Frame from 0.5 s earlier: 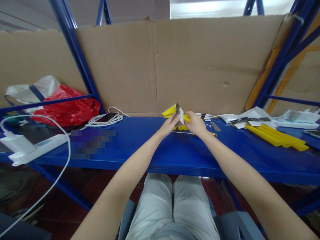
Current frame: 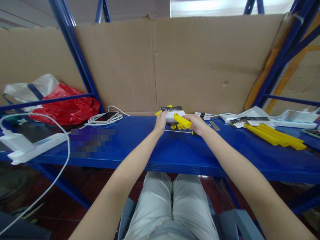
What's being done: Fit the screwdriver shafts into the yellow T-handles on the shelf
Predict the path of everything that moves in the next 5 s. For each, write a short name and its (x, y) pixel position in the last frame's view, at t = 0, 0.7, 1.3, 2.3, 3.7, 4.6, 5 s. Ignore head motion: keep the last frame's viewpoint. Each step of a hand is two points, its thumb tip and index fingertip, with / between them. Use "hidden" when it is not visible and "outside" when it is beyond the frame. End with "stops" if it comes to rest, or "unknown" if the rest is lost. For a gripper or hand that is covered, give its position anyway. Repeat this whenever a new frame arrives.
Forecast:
yellow T-handle scraper: (180, 120) (158, 117) (160, 120) (162, 121) (162, 128) stops
black and white card sleeve: (172, 113) (177, 116) (192, 111) (201, 109) stops
black and yellow screwdriver: (193, 132) (193, 132) (193, 132) (193, 132) (193, 132) (203, 119) (204, 119)
left hand: (166, 108)/(170, 110) (159, 113)/(157, 109) (160, 114)/(158, 109) (162, 116)/(161, 110) (168, 124)/(167, 122) stops
right hand: (181, 116)/(180, 116) (184, 111)/(186, 114) (196, 105)/(200, 108) (208, 107)/(208, 106) (199, 137)/(197, 134) (208, 121)/(206, 115) (210, 121)/(207, 117)

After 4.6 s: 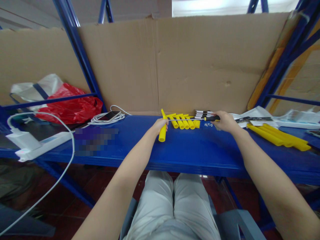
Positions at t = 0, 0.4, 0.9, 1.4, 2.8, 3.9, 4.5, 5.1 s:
right hand: (210, 121)/(208, 115) (212, 121)/(209, 117) (213, 120)/(210, 117) (213, 121)/(210, 117) (214, 121)/(214, 117) stops

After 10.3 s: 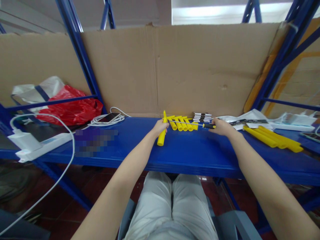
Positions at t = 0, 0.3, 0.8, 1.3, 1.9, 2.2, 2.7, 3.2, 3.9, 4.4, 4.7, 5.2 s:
yellow T-handle scraper: (162, 132) (162, 132) (162, 132) (163, 132) (162, 132) (163, 132) (163, 132) (166, 132) (174, 135) stops
black and yellow screwdriver: (203, 125) (202, 126) (203, 125) (203, 124) (203, 124) (204, 124) (204, 124) (193, 131) (184, 130) stops
left hand: (167, 127)/(169, 124) (167, 127)/(169, 125) (167, 128)/(170, 125) (167, 128)/(170, 125) (167, 128)/(169, 125) (167, 128)/(170, 125) (167, 128)/(169, 124) (171, 127)/(173, 123) (181, 132)/(184, 130) stops
right hand: (209, 129)/(210, 125) (208, 129)/(209, 127) (209, 128)/(209, 127) (209, 127)/(209, 126) (209, 127)/(209, 126) (209, 126)/(211, 122) (211, 126)/(211, 122) (197, 133)/(200, 130) (186, 128)/(184, 125) (188, 126)/(186, 127) stops

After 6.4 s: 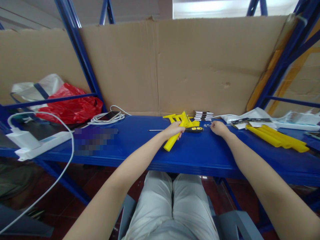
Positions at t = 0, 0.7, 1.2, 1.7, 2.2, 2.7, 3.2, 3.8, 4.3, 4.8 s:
yellow T-handle scraper: (175, 133) (201, 127) (199, 128) (169, 127) (167, 131) stops
black and yellow screwdriver: (186, 129) (186, 129) (186, 129) (186, 129) (186, 129) (185, 130) (188, 130) (208, 119) (214, 116) (213, 116)
left hand: (183, 132)/(186, 129) (208, 125)/(210, 123) (204, 126)/(207, 123) (176, 122)/(173, 113) (172, 124)/(171, 114) (172, 125)/(171, 115) (172, 126)/(172, 116) (172, 125)/(171, 115) (174, 125)/(171, 117) (176, 126)/(171, 117)
right hand: (211, 127)/(210, 128) (213, 125)/(211, 126) (211, 127)/(208, 127) (210, 128)/(205, 129) (207, 123)/(204, 123) (193, 132)/(194, 127) (197, 130)/(196, 125) (216, 119)/(214, 118) (223, 118)/(220, 116) (221, 118)/(219, 116)

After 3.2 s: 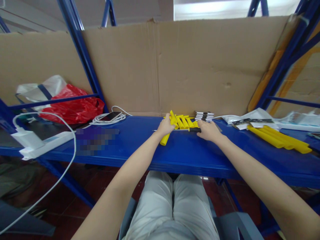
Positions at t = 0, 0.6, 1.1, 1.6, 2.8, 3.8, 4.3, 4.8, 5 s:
black and yellow screwdriver: (190, 130) (209, 119) (215, 116) (214, 116) stops
right hand: (198, 131)/(197, 126) (218, 120)/(215, 118) (224, 119)/(221, 116) (222, 119)/(220, 117) (222, 119)/(220, 117) (222, 119)/(220, 117) (222, 119)/(220, 117) (220, 119)/(218, 115) (219, 120)/(218, 117)

